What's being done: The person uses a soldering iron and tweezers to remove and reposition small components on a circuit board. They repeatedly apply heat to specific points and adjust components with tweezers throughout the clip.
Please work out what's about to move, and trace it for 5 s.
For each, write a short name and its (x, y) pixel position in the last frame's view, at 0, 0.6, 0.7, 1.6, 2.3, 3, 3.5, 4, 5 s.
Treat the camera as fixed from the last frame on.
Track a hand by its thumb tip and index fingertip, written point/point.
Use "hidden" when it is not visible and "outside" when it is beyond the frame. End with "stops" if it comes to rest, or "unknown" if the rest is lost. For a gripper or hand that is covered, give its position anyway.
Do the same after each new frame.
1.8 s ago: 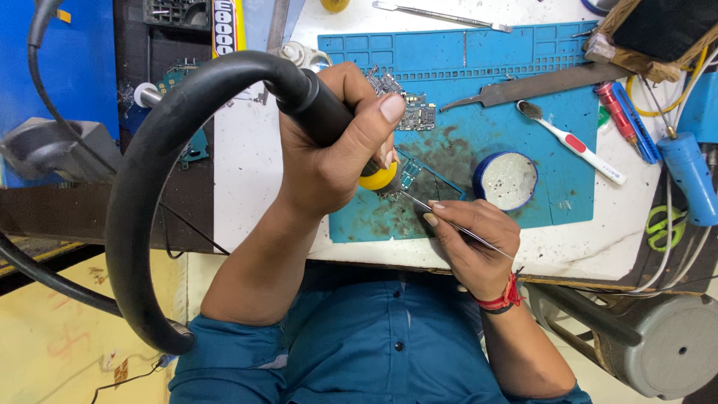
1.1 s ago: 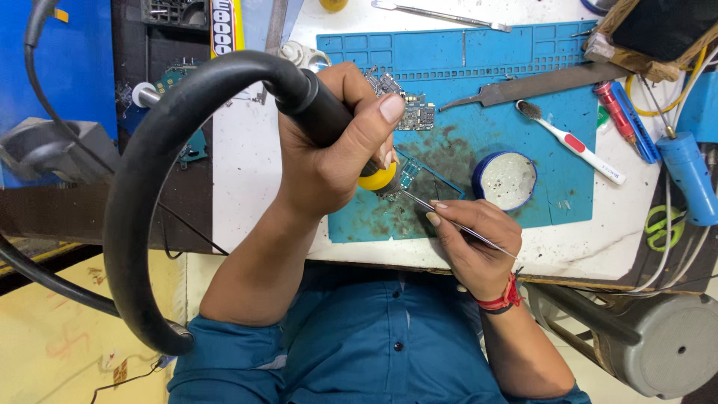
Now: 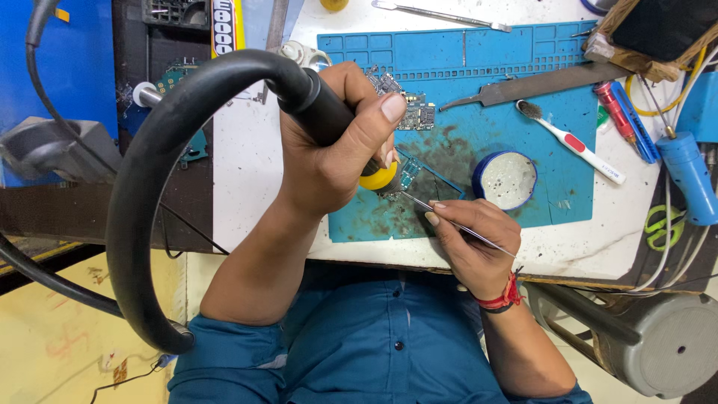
black hot air gun with yellow collar: (357, 149) (357, 150) (357, 151) (357, 150) (357, 150) (357, 150) (359, 150) (357, 151) (264, 268)
metal tweezers: (459, 224) (459, 224) (459, 224) (458, 224) (458, 223) (458, 223) (459, 223) (461, 223) (558, 241)
left hand: (393, 109)/(368, 140) (393, 109)/(368, 140) (394, 107)/(369, 139) (394, 108)/(368, 140) (393, 106)/(370, 139) (395, 105)/(368, 140) (394, 107)/(369, 139) (391, 106)/(369, 139) (91, 310)/(211, 269)
right hand: (432, 215)/(436, 207) (432, 216)/(437, 206) (432, 215)/(436, 207) (432, 216)/(436, 206) (432, 215)/(436, 205) (432, 215)/(437, 205) (432, 215)/(438, 206) (435, 215)/(440, 205) (537, 206)/(547, 193)

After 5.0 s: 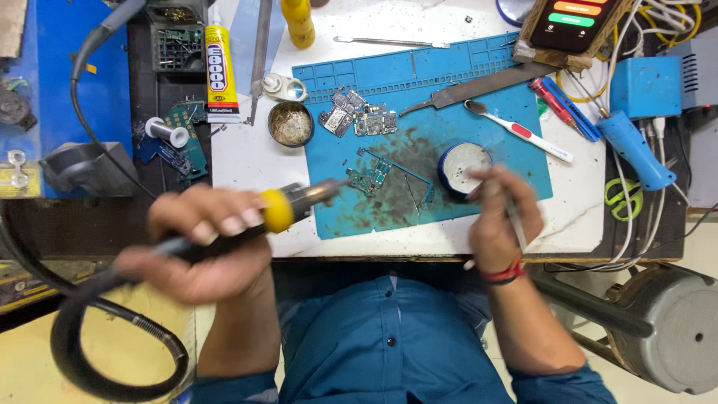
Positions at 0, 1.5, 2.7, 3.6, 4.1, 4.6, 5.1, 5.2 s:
black hot air gun with yellow collar: (247, 221) (55, 249) (68, 173) stops
metal tweezers: (513, 213) (568, 143) (458, 230) (461, 228) (636, 43) (632, 53) (544, 165) (523, 184)
left hand: (114, 266)/(209, 240) (10, 350)/(65, 248) (85, 253)/(146, 216) (356, 200)/(336, 168) (357, 202)/(337, 171) (361, 200)/(342, 169) (374, 194)/(339, 154) (376, 190)/(341, 151)
right hand: (489, 186)/(495, 174) (499, 159)/(584, 122) (431, 227)/(449, 212) (443, 207)/(445, 189) (584, 40)/outside (578, 50)/(663, 8) (480, 181)/(544, 149) (488, 189)/(519, 165)

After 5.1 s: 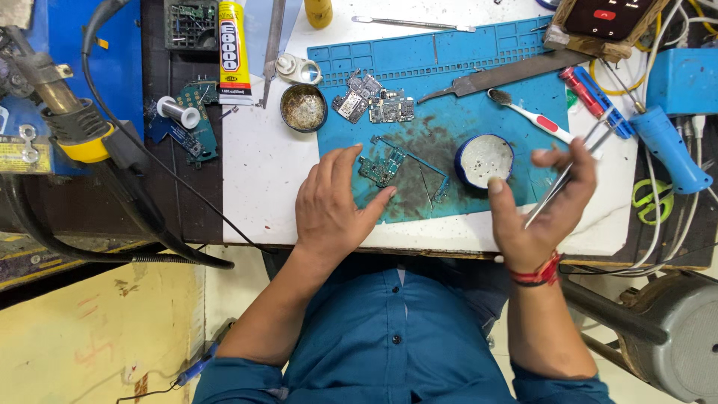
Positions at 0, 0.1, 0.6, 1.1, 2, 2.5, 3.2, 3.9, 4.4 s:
metal tweezers: (572, 168) (547, 188) (525, 202) (528, 196) (532, 195) (535, 196) (531, 196) (441, 208) (433, 208)
teal circuit board with long thin arm: (388, 166) (390, 166) (402, 170) stops
left hand: (389, 191)/(356, 148) (391, 186)/(358, 145) (388, 188)/(379, 146) (383, 185)/(378, 150) (383, 182)/(376, 153) (381, 183)/(376, 154) (381, 182)/(377, 156) (371, 186)/(374, 162) (372, 185)/(376, 162)
right hand: (502, 183)/(573, 152) (510, 191)/(545, 168) (507, 190)/(519, 171) (510, 186)/(521, 178) (515, 184)/(523, 179) (517, 186)/(525, 180) (513, 186)/(522, 181) (422, 202)/(426, 193) (416, 204)/(420, 195)

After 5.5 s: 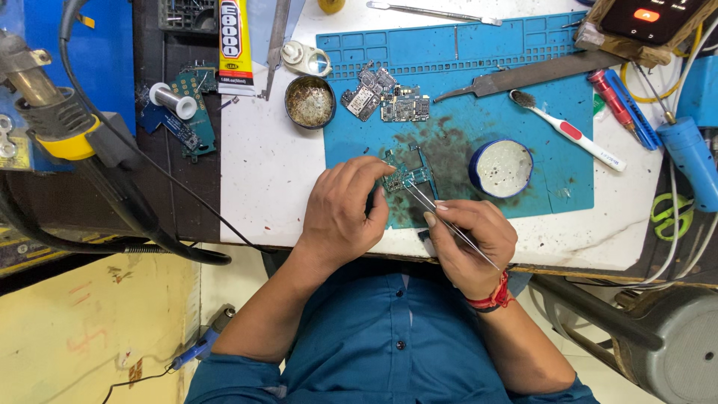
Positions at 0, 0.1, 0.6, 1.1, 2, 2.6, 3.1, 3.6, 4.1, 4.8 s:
black hot air gun with yellow collar: (76, 153) (76, 153) (76, 153) (76, 153) (76, 153) (76, 153) (76, 153) (76, 153) (11, 134) (462, 218)
metal tweezers: (451, 224) (452, 225) (459, 220) (452, 229) (448, 230) (453, 230) (460, 231) (465, 239) (457, 265) (441, 242)
round blue tin of white paste: (500, 168) (500, 168) (502, 169) (530, 157) stops
left hand: (376, 193)/(386, 169) (377, 194)/(387, 169) (393, 202)/(393, 148) (398, 202)/(390, 167) (395, 201)/(390, 179) (396, 203)/(394, 166) (397, 201)/(393, 160) (145, 238)/(77, 238) (129, 221)/(119, 216) (411, 377)/(400, 352)
right hand: (431, 218)/(440, 211) (431, 218)/(441, 211) (439, 211)/(451, 201) (433, 217)/(443, 211) (431, 218)/(439, 214) (435, 218)/(444, 216) (442, 218)/(453, 216) (445, 227)/(461, 218) (439, 267)/(441, 260) (413, 241)/(429, 235)

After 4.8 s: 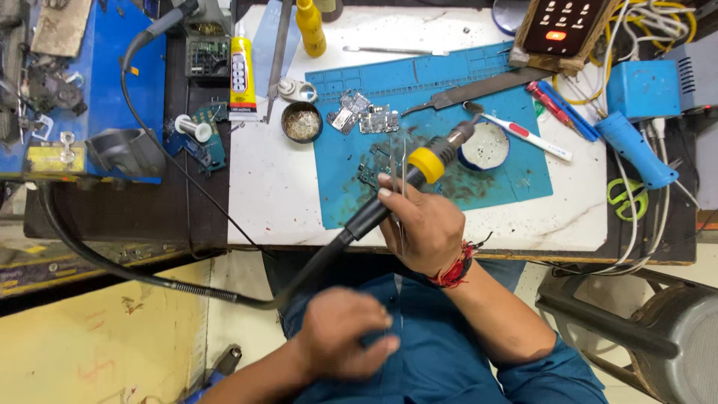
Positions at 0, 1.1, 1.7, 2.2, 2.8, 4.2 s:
black hot air gun with yellow collar: (413, 177) (309, 194) (322, 134) (321, 138) stops
metal tweezers: (399, 200) (445, 204) (425, 209) (425, 212) stops
left hand: (392, 331)/(379, 308) (315, 188)/(307, 198) (318, 89)/(312, 115) (320, 101)/(314, 124) (310, 105)/(306, 126) (315, 106)/(312, 126)
right hand: (380, 206)/(385, 190) (436, 202)/(438, 192) (414, 208)/(420, 198) (415, 211)/(419, 201) (412, 213)/(417, 202) (409, 215)/(416, 203)

